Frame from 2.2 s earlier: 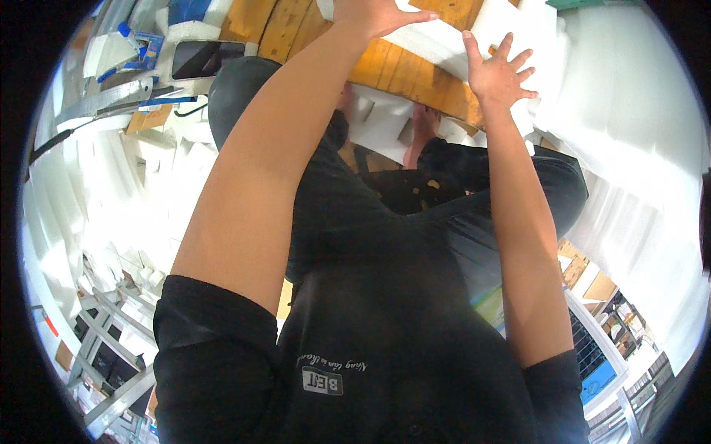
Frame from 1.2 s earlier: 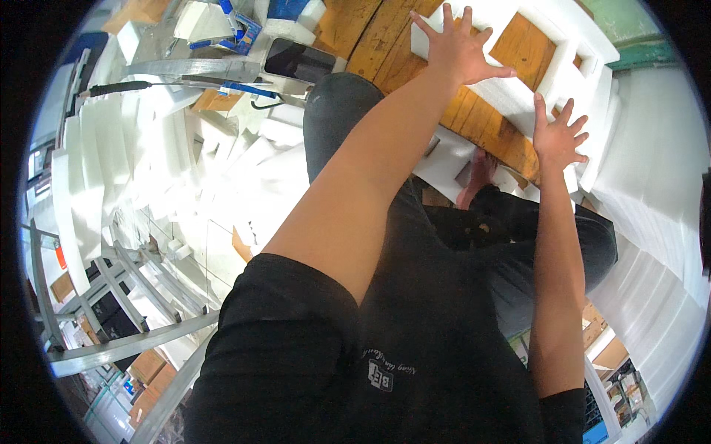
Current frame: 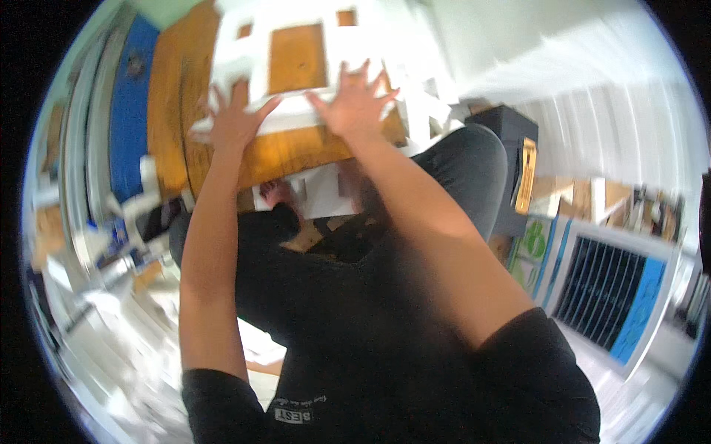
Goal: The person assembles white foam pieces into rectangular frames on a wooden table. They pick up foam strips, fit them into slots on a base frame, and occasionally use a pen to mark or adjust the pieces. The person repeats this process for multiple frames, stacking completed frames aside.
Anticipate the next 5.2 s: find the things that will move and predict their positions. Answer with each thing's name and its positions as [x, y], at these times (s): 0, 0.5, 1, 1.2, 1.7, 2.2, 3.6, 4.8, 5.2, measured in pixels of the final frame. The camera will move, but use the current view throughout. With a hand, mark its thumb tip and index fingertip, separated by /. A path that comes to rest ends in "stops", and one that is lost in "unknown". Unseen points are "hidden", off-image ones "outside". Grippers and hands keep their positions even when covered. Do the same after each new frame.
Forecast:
white foam frame with cutouts: [298, 58] [291, 62] [318, 49] [327, 44] [333, 36] [335, 52] [316, 62] [273, 86] [281, 77]
left hand: [276, 102]/[241, 80] [271, 107]/[240, 82] [292, 101]/[249, 79] [294, 99]/[251, 78] [282, 98]/[242, 81] [284, 106]/[244, 84] [270, 187]/[219, 113] [133, 129]/[171, 93] [124, 145]/[155, 95]
right hand: [311, 94]/[350, 60] [308, 95]/[347, 62] [320, 93]/[357, 63] [325, 88]/[361, 61] [330, 84]/[361, 62] [336, 94]/[357, 66] [374, 181]/[379, 124] [392, 232]/[391, 150] [456, 145]/[421, 132]

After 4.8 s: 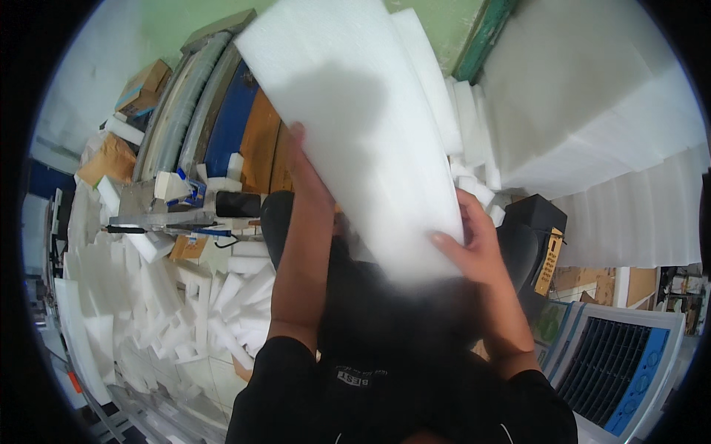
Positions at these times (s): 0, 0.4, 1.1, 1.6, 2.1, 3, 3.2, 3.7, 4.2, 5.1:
white foam frame with cutouts: [361, 139] [368, 134] [406, 128] [406, 128] [406, 128] [406, 128] [406, 128] [406, 128] [406, 128] [392, 128]
long white foam strip: hidden hidden hidden hidden [262, 312] [309, 162] [385, 93] [301, 60] [241, 58] [194, 107]
left hand: [297, 119]/[309, 111] [254, 129]/[293, 107] [280, 274]/[270, 268] [294, 315]/[286, 334] [266, 311]/[268, 331] [247, 211]/[219, 166] [353, 111]/[366, 69] [322, 86]/[325, 66] [271, 94]/[288, 79] [380, 104]/[393, 113]
right hand: [436, 240]/[444, 192] [486, 202]/[465, 193] [407, 181]/[404, 185] [478, 172]/[479, 168] [531, 162]/[538, 160] [493, 175]/[501, 169] [487, 174]/[495, 169] [451, 164]/[455, 143] [297, 84]/[277, 49] [225, 98]/[202, 89]

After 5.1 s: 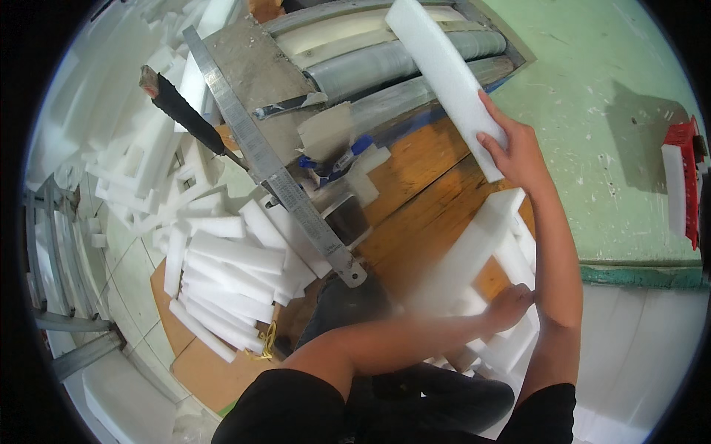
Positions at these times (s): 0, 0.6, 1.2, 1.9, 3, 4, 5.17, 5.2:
white foam frame with cutouts: [494, 277] [481, 275] [477, 280] [477, 280] [477, 280] [477, 280] [490, 284] [490, 283]
long white foam strip: [447, 83] [406, 25] outside [435, 4] [547, 229] [425, 17] [545, 316] [534, 317]
left hand: [532, 294]/[525, 300] [538, 303]/[536, 287] [527, 319]/[530, 303] [543, 285]/[546, 275] [491, 136]/[506, 135] [452, 147]/[472, 147] [427, 282]/[434, 257] [428, 274]/[434, 250]
right hand: [482, 134]/[481, 90] [415, 41]/[420, 10] outside [418, 20]/[442, 11] [560, 289]/[553, 277] [423, 18]/[449, 13] [518, 353]/[524, 336] [507, 356]/[514, 341]

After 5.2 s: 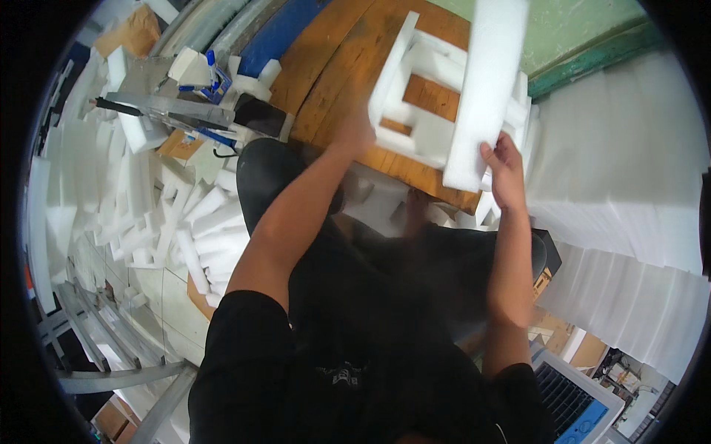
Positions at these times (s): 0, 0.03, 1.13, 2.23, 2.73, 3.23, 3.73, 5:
white foam frame with cutouts: [435, 102] [435, 101] [433, 94] [445, 104] [450, 115] [454, 111] [457, 115] [445, 112]
long white foam strip: [487, 83] [482, 94] [410, 119] [422, 124] [415, 124] [444, 152] [442, 145] [424, 135]
left hand: [371, 131]/[365, 107] [367, 124]/[361, 101] [356, 82]/[357, 76] [382, 90]/[365, 75] [377, 97]/[365, 78] [442, 147]/[458, 126] [460, 166]/[487, 167] [471, 171]/[483, 153]
right hand: [487, 135]/[487, 120] [483, 149]/[484, 134] [465, 166]/[455, 140] [466, 158]/[456, 135] [458, 156]/[448, 134] [504, 146]/[511, 134] [492, 149]/[499, 140] [495, 187]/[499, 182]

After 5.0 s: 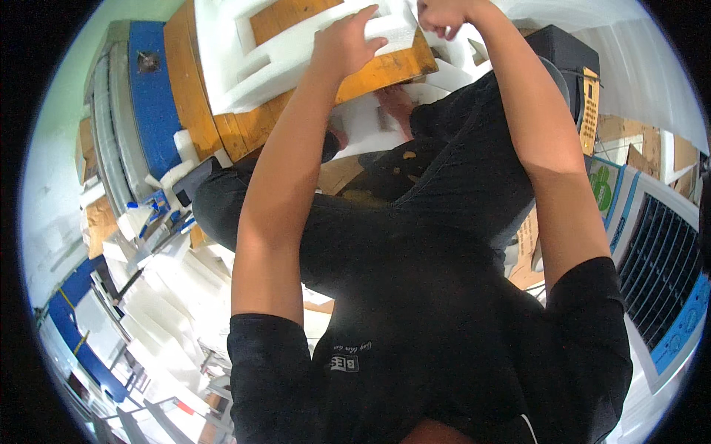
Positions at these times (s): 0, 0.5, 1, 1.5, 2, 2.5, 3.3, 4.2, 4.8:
white foam frame with cutouts: [300, 24] [287, 50] [334, 52] [332, 53] [360, 47] [301, 19] [301, 9] [318, 9] outside
long white foam strip: [306, 61] [306, 68] [337, 55] [326, 60] [353, 53] [300, 64] [290, 61] [302, 74] [305, 70]
left hand: [381, 42]/[374, 14] [385, 38]/[380, 22] [328, 57]/[322, 28] [301, 69]/[294, 50] [304, 66]/[297, 45] [260, 73]/[229, 88] [261, 71]/[238, 86] stops
right hand: [433, 28]/[434, 20] [422, 33]/[427, 39] [416, 19]/[423, 13] [364, 41]/[360, 23] [366, 39]/[364, 22] [332, 53]/[319, 28] [283, 52]/[288, 15] [285, 54]/[289, 20] [278, 56]/[287, 20]

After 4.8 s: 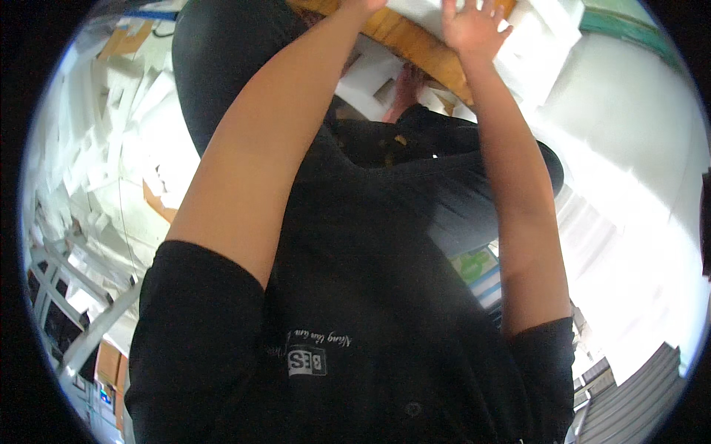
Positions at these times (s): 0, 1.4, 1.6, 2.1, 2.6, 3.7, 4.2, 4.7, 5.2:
white foam frame with cutouts: [522, 24] outside outside [477, 11] [482, 17] [483, 14] [504, 6] [495, 6] [487, 6]
long white foam strip: [428, 13] [443, 22] [455, 21] [453, 14] [461, 14] [467, 20] [468, 36] stops
left hand: outside outside outside [479, 27]/outside [474, 24]/outside [465, 21]/outside outside outside outside
right hand: outside [477, 18]/[492, 15] [476, 22]/[495, 18] [475, 37]/[502, 28] [478, 39]/[503, 29] [479, 34]/[504, 29] [549, 89]/[544, 93] [519, 74]/[522, 84] [521, 76]/[530, 83]

